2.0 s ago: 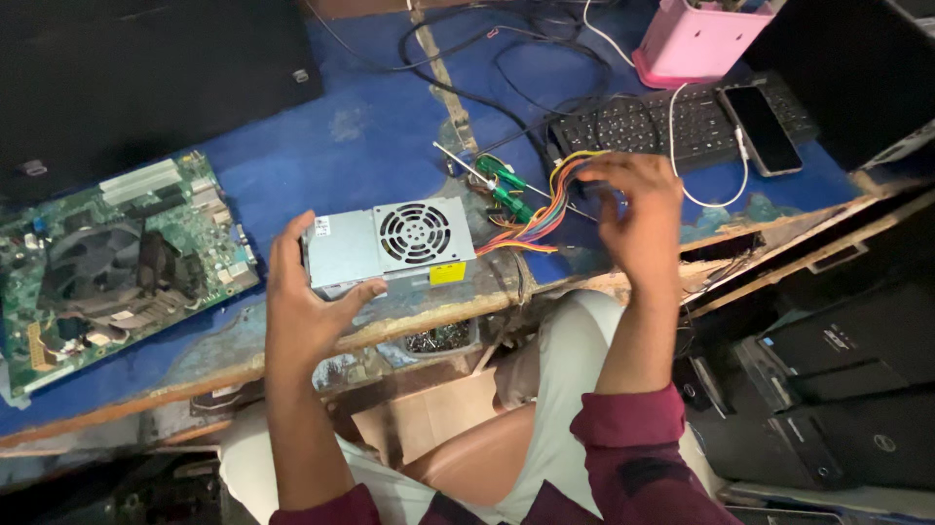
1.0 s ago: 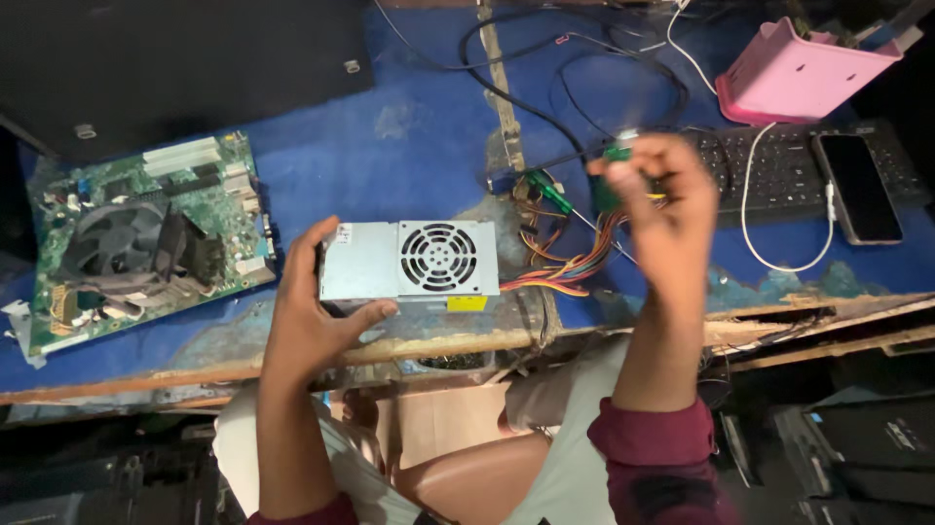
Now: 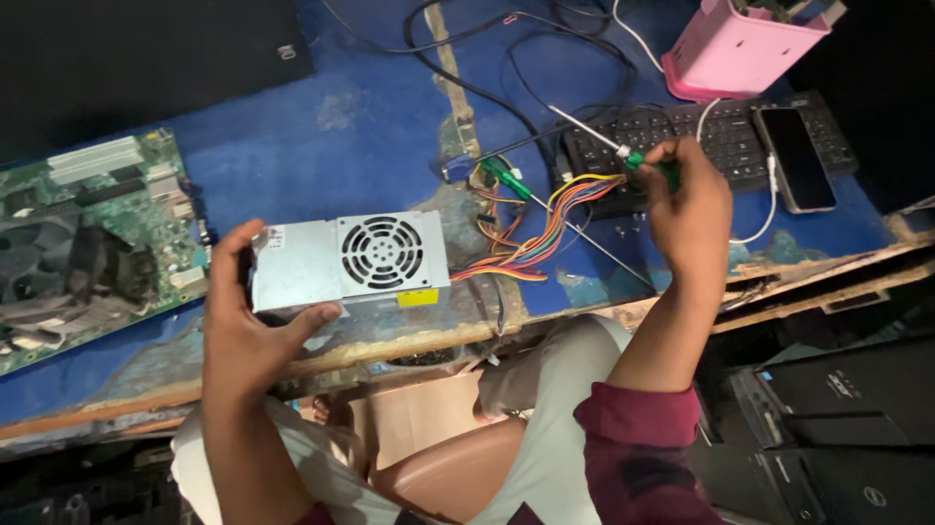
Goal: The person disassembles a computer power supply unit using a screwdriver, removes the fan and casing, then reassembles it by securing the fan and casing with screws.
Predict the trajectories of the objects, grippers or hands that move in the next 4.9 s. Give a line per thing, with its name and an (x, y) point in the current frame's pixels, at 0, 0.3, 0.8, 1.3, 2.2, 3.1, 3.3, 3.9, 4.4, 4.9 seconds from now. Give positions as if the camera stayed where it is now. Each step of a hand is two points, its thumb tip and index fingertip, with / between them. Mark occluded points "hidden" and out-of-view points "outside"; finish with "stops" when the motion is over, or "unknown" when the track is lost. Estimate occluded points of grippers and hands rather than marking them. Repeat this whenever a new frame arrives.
green-handled screwdriver: (628, 156) (595, 163) (562, 149) (562, 149) (562, 149) (618, 128) (597, 102) (456, 137) (459, 137) (438, 125)
left hand: (341, 307)/(265, 225) (334, 305)/(262, 226) (237, 283)/(265, 231) (234, 282)/(260, 228) (365, 308)/(299, 214) (385, 313)/(349, 213) stops
right hand: (648, 169)/(659, 159) (614, 171)/(620, 165) (592, 450)/(597, 416) outside/(646, 486) (523, 279)/(455, 185) (627, 138)/(646, 115) (629, 81)/(715, 44) (460, 98)/(492, 39) (456, 98)/(493, 43) (389, 121)/(435, 35)

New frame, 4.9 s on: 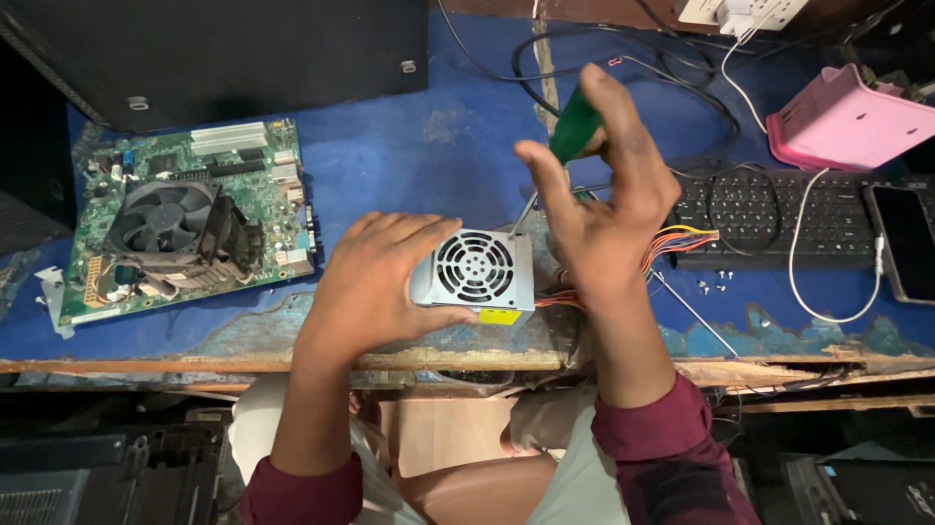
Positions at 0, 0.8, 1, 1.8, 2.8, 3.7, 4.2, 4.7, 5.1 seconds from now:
green-handled screwdriver: (558, 156) (549, 176) (572, 159) (549, 141) (553, 146) (556, 165) (562, 179) (558, 176) (566, 165)
left hand: (469, 325)/(453, 224) (467, 325)/(454, 223) (468, 324)/(455, 219) (470, 325)/(454, 222) (447, 247)/(452, 220) (514, 215)/(531, 204) (530, 212)/(535, 202) (525, 208)/(542, 196) (539, 218)/(533, 200)
right hand: (518, 145)/(591, 75) (539, 165)/(568, 83) (578, 150)/(636, 59) (534, 150)/(557, 136) (551, 156)/(532, 130) (514, 125)/(619, 49) (616, 130)/(609, 99) (654, 84)/(602, 94) (533, 147)/(619, 72)

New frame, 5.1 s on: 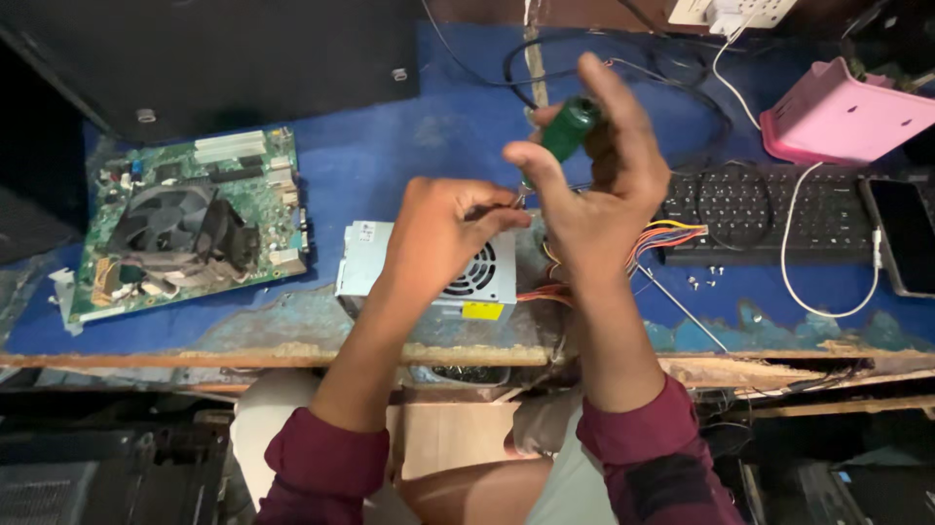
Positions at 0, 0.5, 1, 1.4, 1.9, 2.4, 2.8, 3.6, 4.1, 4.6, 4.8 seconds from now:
green-handled screwdriver: (541, 163) (527, 159) (503, 146) (519, 137) (533, 144) (721, 137) outside (532, 203) (454, 229) (441, 264) (455, 233)
square metal fan grille: (470, 267) (470, 267) (470, 267) (470, 267) (470, 267) (470, 267) (470, 267) (454, 282) (449, 271) (457, 266) (464, 265)
grey metal power supply cover: (371, 262) (371, 262) (371, 262) (371, 262) (371, 262) (371, 262) (371, 262) (420, 294) (419, 286) (428, 283) (431, 282)
power supply unit with colored wires: (430, 271) (430, 271) (430, 271) (430, 271) (430, 271) (430, 271) (430, 271) (429, 293) (424, 285) (432, 281) (438, 280)
small silver screw: hidden hidden (492, 230) (495, 232) (495, 234) (537, 233) hidden hidden hidden hidden hidden
left hand: (519, 217)/(514, 199) (508, 201)/(517, 187) (504, 197)/(510, 184) (498, 207)/(516, 177) (482, 236)/(488, 224) (519, 239)/(517, 231) (652, 331)/(648, 326) (405, 288)/(413, 243) (403, 316)/(410, 249) (419, 310)/(422, 248) (422, 311)/(425, 250)
right hand: (505, 146)/(584, 70) (544, 137)/(582, 44) (501, 158)/(514, 122) (516, 157)/(523, 104) (512, 165)/(520, 120) (689, 152)/(715, 103) (876, 199)/(928, 168) (515, 221)/(680, 99) (440, 249)/(514, 156) (439, 279)/(457, 207) (445, 255)/(507, 174)

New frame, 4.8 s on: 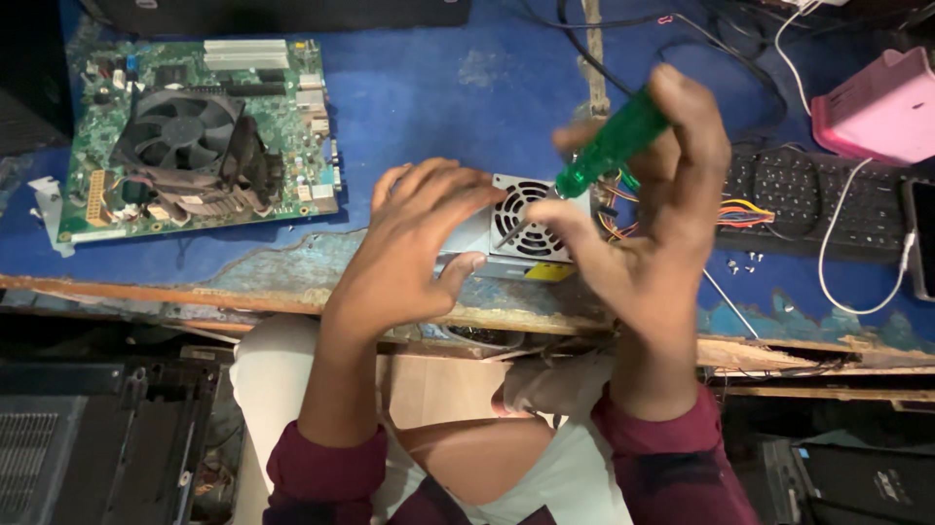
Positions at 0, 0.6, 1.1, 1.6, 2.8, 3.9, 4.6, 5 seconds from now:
green-handled screwdriver: (573, 179) (588, 208) (553, 187) (545, 179) (539, 184) (543, 187) (543, 173) (555, 168)
grey metal power supply cover: (479, 232) (483, 236) (475, 196) stops
left hand: (479, 262)/(496, 196) (498, 248)/(505, 205) (503, 231)/(519, 217) (501, 229)/(514, 215) (515, 240)/(516, 221) (509, 237)/(519, 222) (512, 236)/(516, 225) (516, 231)/(515, 215)
right hand: (544, 203)/(667, 117) (675, 185)/(701, 134) (580, 145)/(633, 100) (562, 247)/(626, 66) (534, 164)/(634, 75) (571, 181)/(600, 88) (526, 184)/(567, 74) (550, 164)/(568, 68)

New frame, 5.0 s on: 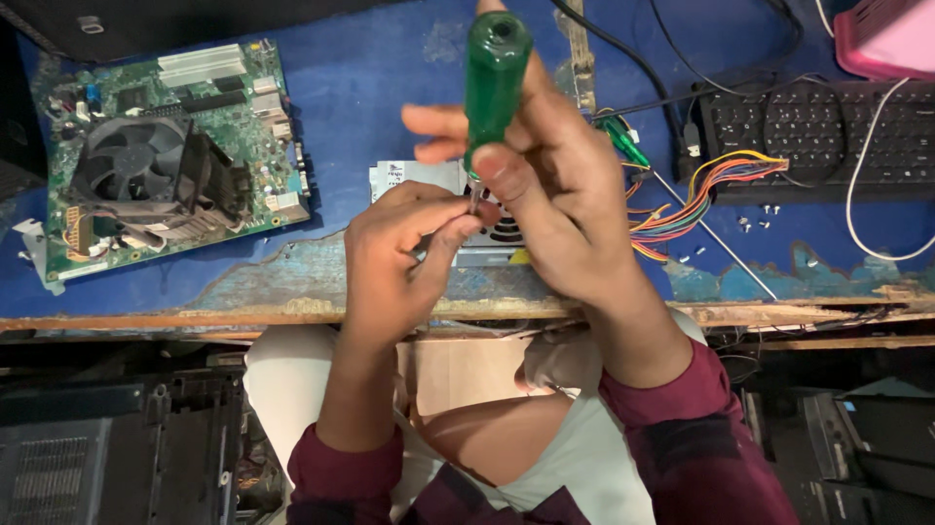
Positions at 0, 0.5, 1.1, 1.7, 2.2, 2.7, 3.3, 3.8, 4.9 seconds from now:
green-handled screwdriver: (482, 157) (515, 147) (643, 116) (719, 90) (655, 106) (692, 111) (671, 112) (670, 112) outside
square metal fan grille: (500, 213) (500, 213) (500, 213) (500, 213) (500, 213) (500, 213) (485, 201) (487, 203) (493, 205)
left hand: (479, 221)/(476, 204) (454, 244)/(463, 217) (457, 249)/(462, 236) (452, 240)/(450, 229) (449, 259)/(457, 237) (434, 251)/(442, 230) (453, 236)/(438, 230) (445, 253)/(444, 234) (670, 289)/(668, 269)
right hand: (466, 156)/(486, 38) (476, 165)/(569, 9) (623, 117)/outside (698, 113)/(907, 9) (632, 108)/outside (683, 111)/outside (648, 109)/outside (648, 118)/outside outside

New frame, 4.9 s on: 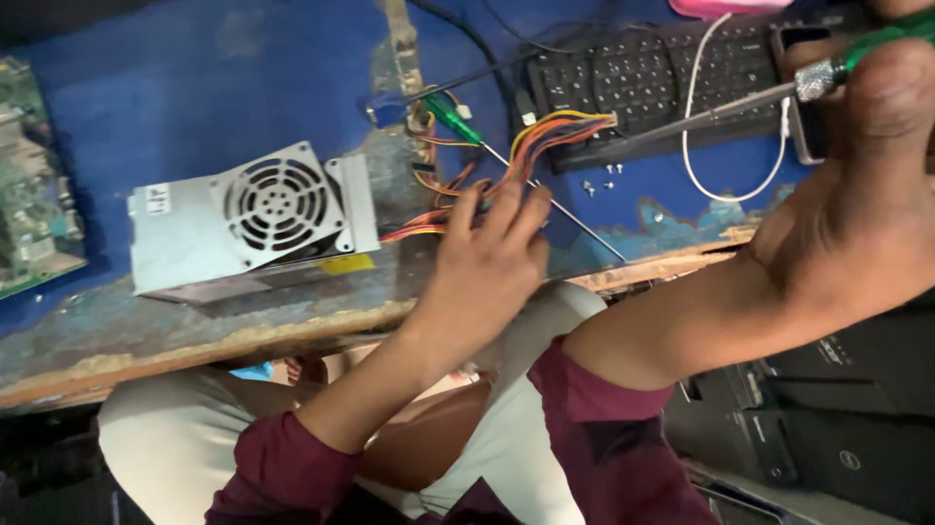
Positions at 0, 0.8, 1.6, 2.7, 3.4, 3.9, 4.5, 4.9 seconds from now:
green-handled screwdriver: (833, 73) outside (498, 123) stops
grey metal power supply cover: (234, 241) (234, 241) (234, 241) (269, 250) (259, 248) (253, 225) (244, 176) (309, 41)
left hand: (527, 263)/(522, 244) (296, 295)/(190, 170) (273, 302)/(215, 183) (242, 316)/(177, 193) (233, 311)/(160, 199) (164, 318)/(97, 165) (102, 205)/(74, 151) (108, 198)/(94, 138)
right hand: (871, 78)/(870, 50) (687, 43)/outside (409, 239)/(364, 98) (416, 286)/(348, 147) (388, 280)/(313, 171) (378, 181)/(355, 126) (346, 148)/(332, 119) (402, 82)/outside

